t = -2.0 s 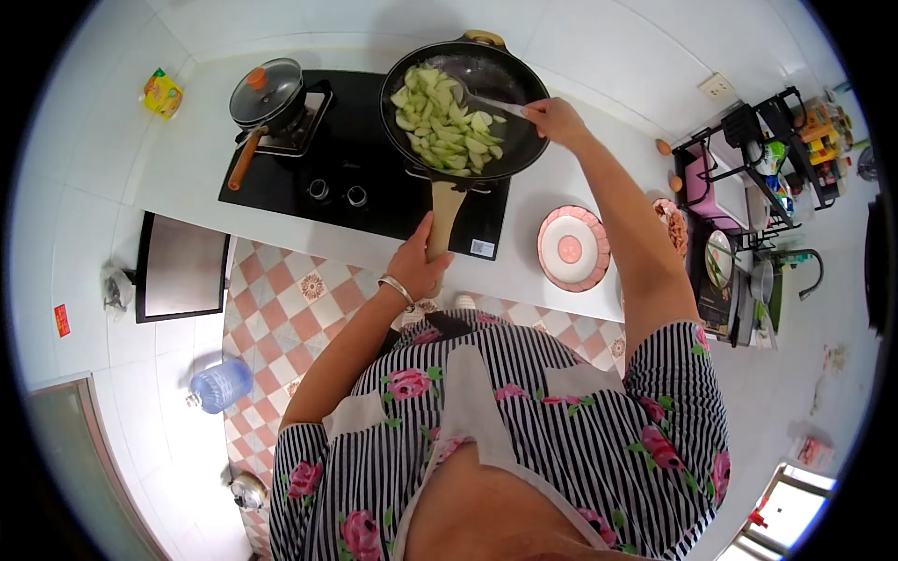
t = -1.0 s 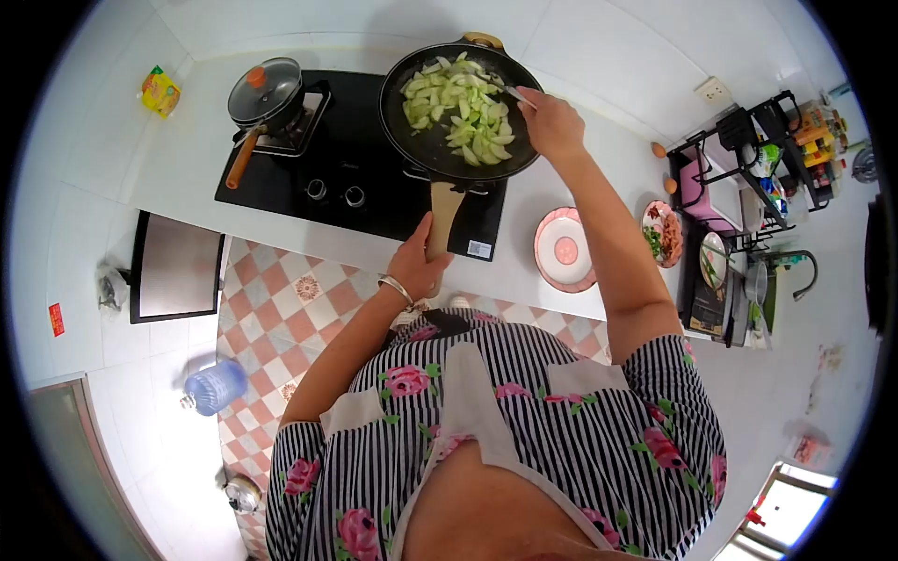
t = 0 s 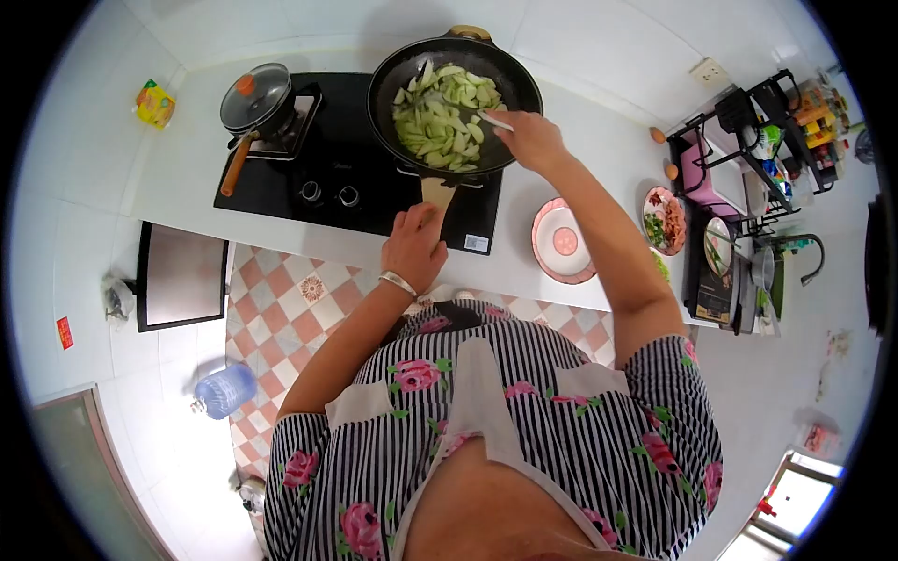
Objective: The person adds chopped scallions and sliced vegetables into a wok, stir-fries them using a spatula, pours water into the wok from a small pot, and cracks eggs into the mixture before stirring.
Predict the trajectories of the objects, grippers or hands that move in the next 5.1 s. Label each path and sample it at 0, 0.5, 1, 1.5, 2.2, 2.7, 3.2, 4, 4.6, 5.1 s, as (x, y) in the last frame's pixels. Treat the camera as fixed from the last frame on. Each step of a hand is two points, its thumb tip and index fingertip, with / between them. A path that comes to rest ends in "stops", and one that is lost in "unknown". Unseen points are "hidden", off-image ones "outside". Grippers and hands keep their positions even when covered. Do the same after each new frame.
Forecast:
metal spatula: (480, 115) (521, 129) (528, 118) (490, 74) (522, 120) (490, 94) (525, 144) (463, 117) (509, 77) (562, 103)
left hand: (441, 246)/(441, 215) (440, 245)/(440, 212) (438, 246)/(441, 215) (442, 241)/(410, 201) stops
right hand: (500, 129)/(492, 116) (550, 140)/(542, 129) (569, 130)/(563, 119) (517, 91)/(513, 81) (553, 133)/(546, 123) (528, 103)/(527, 103) (584, 167)/(571, 145) (508, 131)/(494, 117) (538, 90)/(532, 78) (608, 106)/(601, 96)

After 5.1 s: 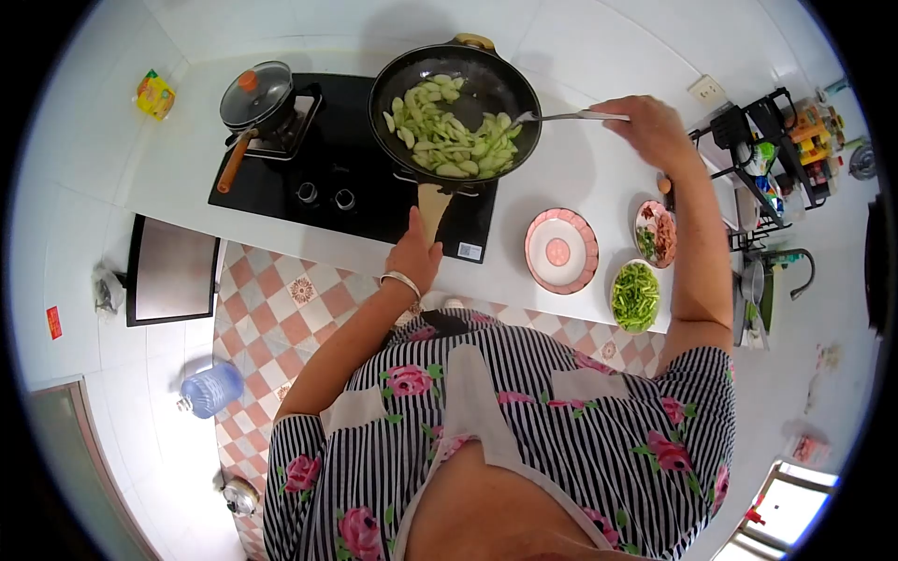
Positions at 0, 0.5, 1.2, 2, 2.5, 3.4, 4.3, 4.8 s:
metal spatula: (564, 116) (503, 96) (475, 105) (481, 119) (529, 121) (520, 101) (520, 76) (463, 128)
right hand: (608, 120)/(602, 111) (545, 101)/(546, 98) (502, 125)/(505, 119) (513, 135)/(505, 122) (565, 139)/(557, 121) (561, 107)/(560, 99) (556, 79)/(564, 83) (509, 141)/(497, 127)

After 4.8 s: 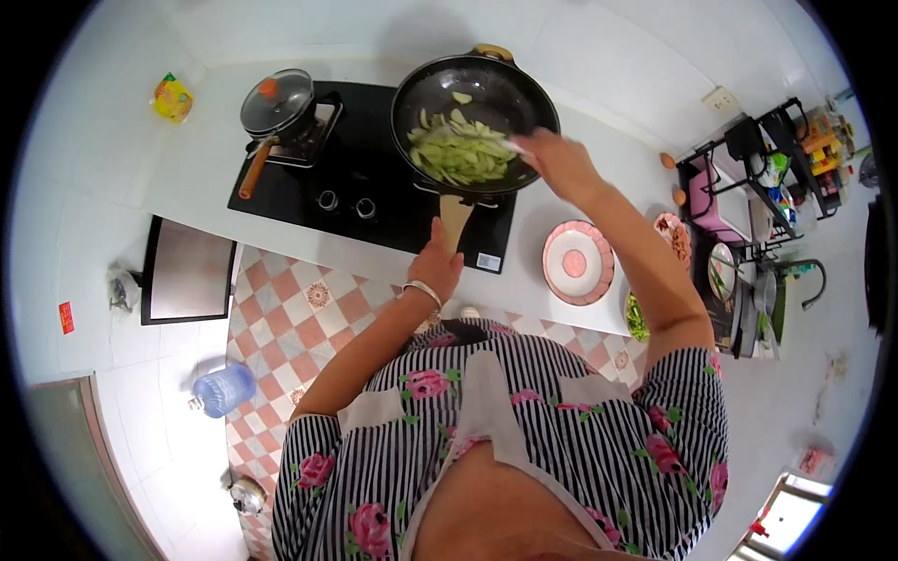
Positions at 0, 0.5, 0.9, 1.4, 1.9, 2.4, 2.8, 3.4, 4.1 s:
metal spatula: (485, 142) (546, 181) (522, 98) (573, 159) (546, 107) (528, 97) (477, 102) (553, 177) (551, 148)
right hand: (530, 155)/(519, 141) (584, 200)/(577, 185) (540, 121)/(538, 107) (602, 165)/(597, 158) (589, 114)/(581, 112) (559, 105)/(567, 101) (504, 111)/(507, 106) (593, 193)/(582, 178) (593, 172)/(584, 155)

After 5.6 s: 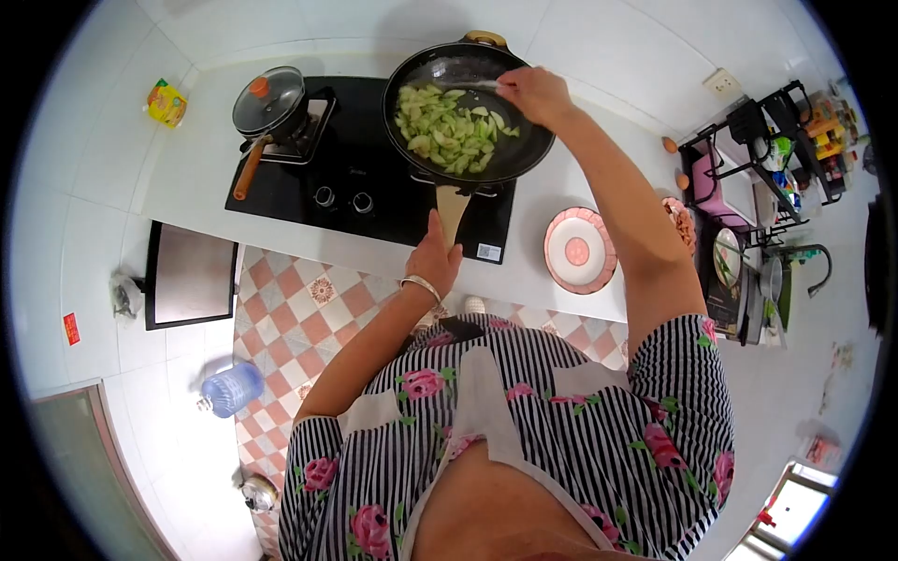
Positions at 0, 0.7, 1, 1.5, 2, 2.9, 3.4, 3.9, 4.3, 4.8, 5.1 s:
metal spatula: (474, 84) (535, 161) (499, 97) (540, 161) (493, 127) (523, 89) (501, 71) (539, 162) (509, 134) (519, 102) (524, 146)
left hand: (458, 249)/(429, 211) (459, 249)/(429, 211) (459, 249)/(429, 210) (459, 249)/(429, 211) (458, 248)/(428, 210) (458, 248)/(429, 210) (458, 248)/(429, 210) (458, 250)/(429, 211) (463, 253)/(424, 213) (450, 254)/(422, 221) (430, 246)/(413, 215)
right hand: (504, 89)/(505, 85) (571, 178)/(560, 162) (521, 117)/(518, 103) (583, 173)/(573, 163) (525, 143)/(519, 130) (556, 100)/(549, 96) (519, 72)/(530, 72) (588, 187)/(586, 168) (542, 157)/(536, 142) (551, 126)/(545, 112) (550, 180)/(549, 164)

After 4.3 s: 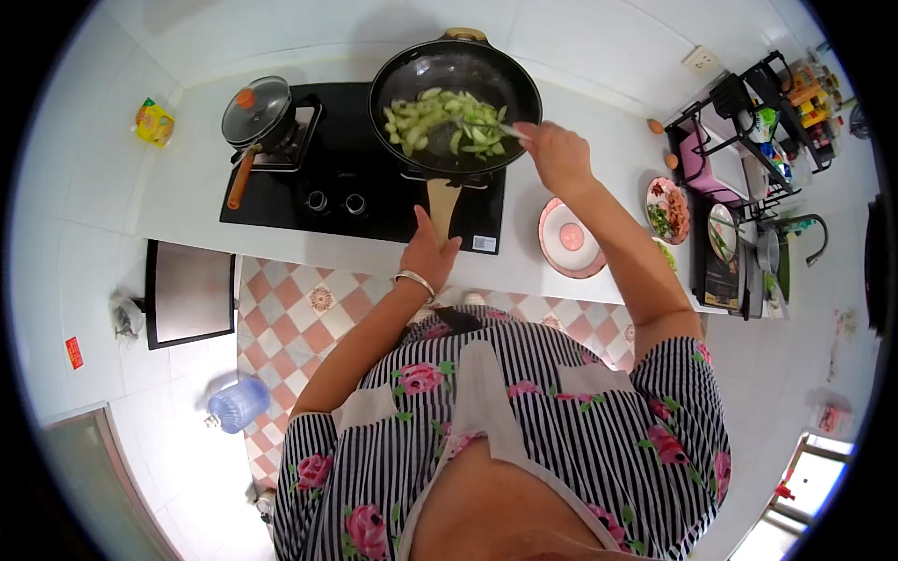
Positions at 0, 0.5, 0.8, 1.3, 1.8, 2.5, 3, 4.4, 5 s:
metal spatula: (494, 125) (501, 93) (509, 135) (493, 172) (489, 181) stops
left hand: (457, 244)/(416, 208) (444, 246)/(414, 216) (424, 240)/(405, 211) (431, 212)/(432, 221) (532, 276)/(530, 276) (676, 324)/(667, 328) (689, 289)/(684, 290) (718, 321)/(710, 329) (685, 343)/(678, 349)
right hand: (528, 143)/(521, 129) (534, 112)/(527, 99) (537, 165)/(534, 149) (529, 233)/(554, 208) (621, 354)/(635, 343) (684, 369)/(691, 361) (732, 369)/(739, 363) (772, 291)/(766, 291) (777, 288)/(773, 284)

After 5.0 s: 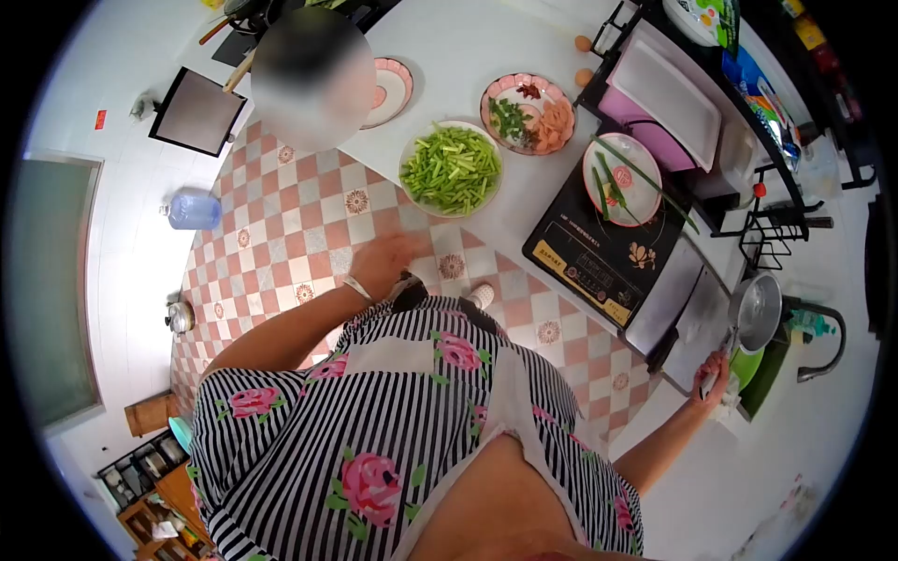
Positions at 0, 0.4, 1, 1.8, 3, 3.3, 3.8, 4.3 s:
metal spatula: (285, 31) (285, 31) (285, 31) (285, 31) (285, 31) (285, 31) (296, 13) outside
small long-handled metal pot: (754, 318) (705, 321) (340, 43) outside outside (219, 5) (217, 15) (233, 4)
left hand: (407, 250)/(402, 256) (332, 250)/(329, 245) (252, 222)/(254, 217) (224, 112)/(226, 105) (206, 30)/(227, 38) (196, 37)/(216, 34) (185, 46)/(200, 43) (202, 32)/(217, 30)
right hand: (724, 358)/(723, 347) (674, 421)/(676, 393) (402, 231)/(434, 194) (299, 9)/(315, 6) (187, 54)/(201, 47) (182, 60)/(198, 60) (289, 37)/(298, 21) outside

